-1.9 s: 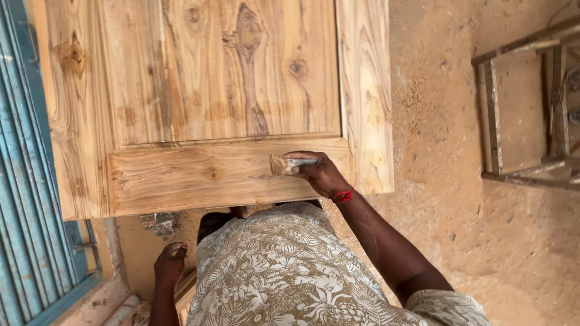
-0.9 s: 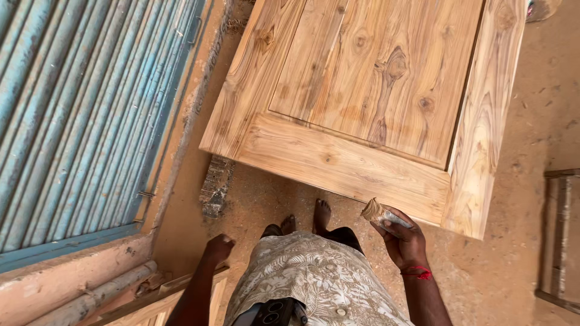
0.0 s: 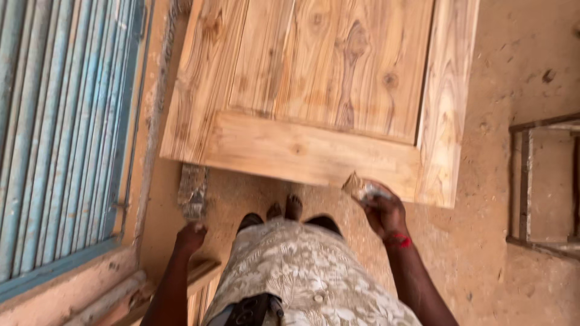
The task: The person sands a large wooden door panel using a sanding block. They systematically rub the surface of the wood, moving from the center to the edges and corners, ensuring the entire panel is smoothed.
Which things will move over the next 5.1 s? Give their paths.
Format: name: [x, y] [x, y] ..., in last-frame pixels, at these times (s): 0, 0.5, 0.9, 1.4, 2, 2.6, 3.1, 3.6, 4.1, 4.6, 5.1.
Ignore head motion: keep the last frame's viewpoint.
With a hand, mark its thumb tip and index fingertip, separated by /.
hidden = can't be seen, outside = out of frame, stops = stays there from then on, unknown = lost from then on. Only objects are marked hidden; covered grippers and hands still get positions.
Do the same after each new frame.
small metal scraper with brown putty: [361, 189] [317, 174] [242, 148] [202, 101] [210, 4] outside outside outside outside outside outside
left hand: [210, 223]/[204, 222] [191, 231]/[188, 229] [118, 246]/[115, 248] [126, 124]/[128, 124] outside outside outside outside outside outside outside
right hand: [373, 198]/[368, 181] [328, 178]/[320, 163] [252, 155]/[254, 144] [210, 97]/[213, 97] [212, 6]/[215, 6] outside outside outside outside outside outside

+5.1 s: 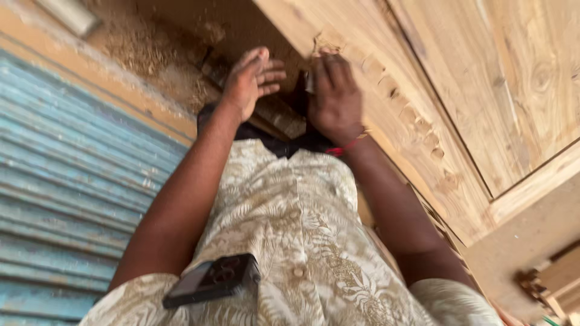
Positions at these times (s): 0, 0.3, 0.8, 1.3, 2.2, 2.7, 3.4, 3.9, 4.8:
small metal scraper with brown putty: [319, 58] [295, 30] [280, 31] outside [357, 54] [409, 109] [395, 183] [396, 252] [452, 149]
left hand: [262, 55]/[266, 47] [253, 52]/[258, 49] [229, 55]/[234, 51] [217, 62]/[223, 60] [254, 88]/[256, 88] [294, 78]/[291, 80] [323, 93]/[292, 69] [302, 160]/[291, 149] [335, 91]/[310, 88]
right hand: [318, 85]/[315, 50] [299, 56]/[291, 22] [280, 53]/[280, 19] outside [363, 41]/[345, 58] [417, 112]/[397, 109] [405, 192]/[393, 180] [415, 240]/[400, 223] [449, 152]/[457, 141]

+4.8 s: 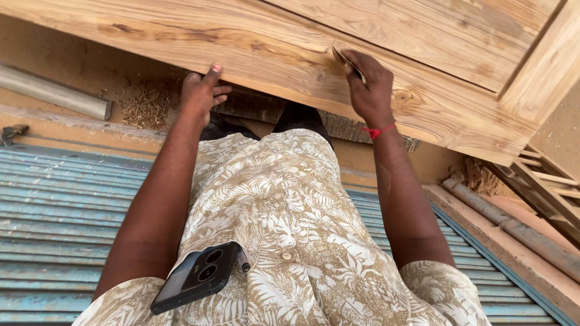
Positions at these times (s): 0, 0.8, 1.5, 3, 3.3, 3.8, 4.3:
small metal scraper with brown putty: [346, 62] [312, 60] [366, 23] [383, 35] outside outside outside
left hand: [218, 65]/[212, 73] [220, 62]/[210, 74] [220, 68]/[200, 77] [219, 65]/[214, 71] stops
right hand: [347, 66]/[345, 50] [323, 73]/[311, 63] [384, 38]/[371, 17] [399, 47]/[380, 31] outside outside outside

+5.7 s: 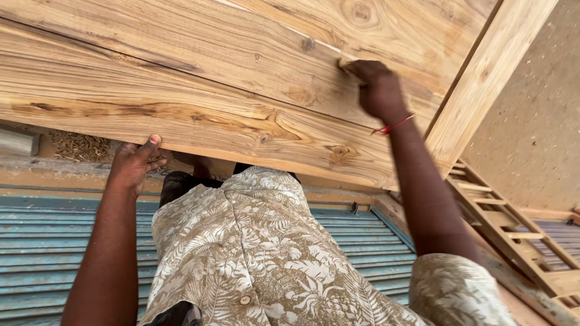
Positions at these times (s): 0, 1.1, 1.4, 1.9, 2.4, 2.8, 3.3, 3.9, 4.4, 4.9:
small metal scraper with brown putty: [350, 69] [351, 65] [369, 77] [343, 87] [379, 96] [387, 108] [409, 98] [306, 56] [386, 91] [358, 93]
left hand: [156, 138]/[152, 140] [157, 142]/[152, 144] [156, 141]/[151, 141] [156, 142]/[154, 147] [154, 139]/[157, 145] [154, 140]/[150, 144] [152, 142]/[152, 147] [155, 139]/[148, 140] [155, 140]/[152, 143] [154, 141]/[157, 152]
right hand: [367, 79]/[348, 65] [361, 77]/[349, 66] [375, 88]/[364, 74] [358, 95]/[343, 80] [395, 106]/[382, 91] [399, 112]/[389, 98] [415, 106]/[413, 94] [306, 81]/[304, 69] [386, 95]/[384, 87] [363, 96]/[360, 87]

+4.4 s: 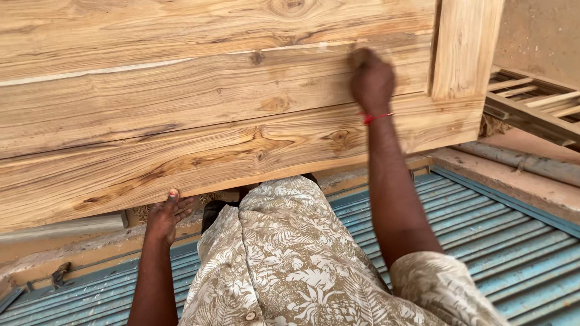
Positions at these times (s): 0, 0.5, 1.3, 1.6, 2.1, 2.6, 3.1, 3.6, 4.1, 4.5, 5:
small metal scraper with brown putty: [357, 58] [326, 75] [350, 51] [369, 46] [313, 42] [337, 54] [432, 51] [432, 62] [428, 47] outside outside
left hand: [174, 190]/[178, 191] [173, 191]/[182, 197] [135, 107]/[62, 92] [134, 110]/[63, 98] [137, 111]/[65, 96] [139, 110]/[64, 96] [137, 111]/[63, 95] [136, 113]/[62, 93] [100, 96]/[40, 89] [72, 76]/[22, 82] [72, 73]/[25, 79]
right hand: [359, 62]/[354, 55] [331, 77]/[326, 68] [367, 48]/[348, 40] [386, 48]/[367, 38] [316, 51]/[311, 36] [344, 58]/[335, 48] [434, 55]/[436, 42] [432, 69]/[441, 54] [428, 54]/[438, 51] outside outside

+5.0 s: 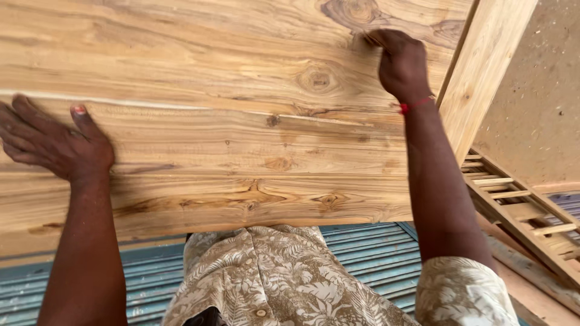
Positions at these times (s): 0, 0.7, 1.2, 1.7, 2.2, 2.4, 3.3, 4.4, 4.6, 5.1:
small metal scraper with brown putty: [368, 40] [365, 69] outside outside [364, 22] [368, 57] outside [353, 50] [406, 74] outside
left hand: [77, 107]/[17, 101] [76, 103]/[14, 100] [78, 114]/[18, 106] [76, 105]/[14, 98] [80, 117]/[21, 110] [132, 89]/[93, 64] outside outside [318, 53]/[324, 4] outside
right hand: [392, 44]/[370, 35] [385, 71]/[363, 67] [382, 1]/outside outside [388, 20]/[363, 23] [380, 65]/[369, 52] outside [372, 65]/[351, 46] [407, 83]/[402, 61] outside

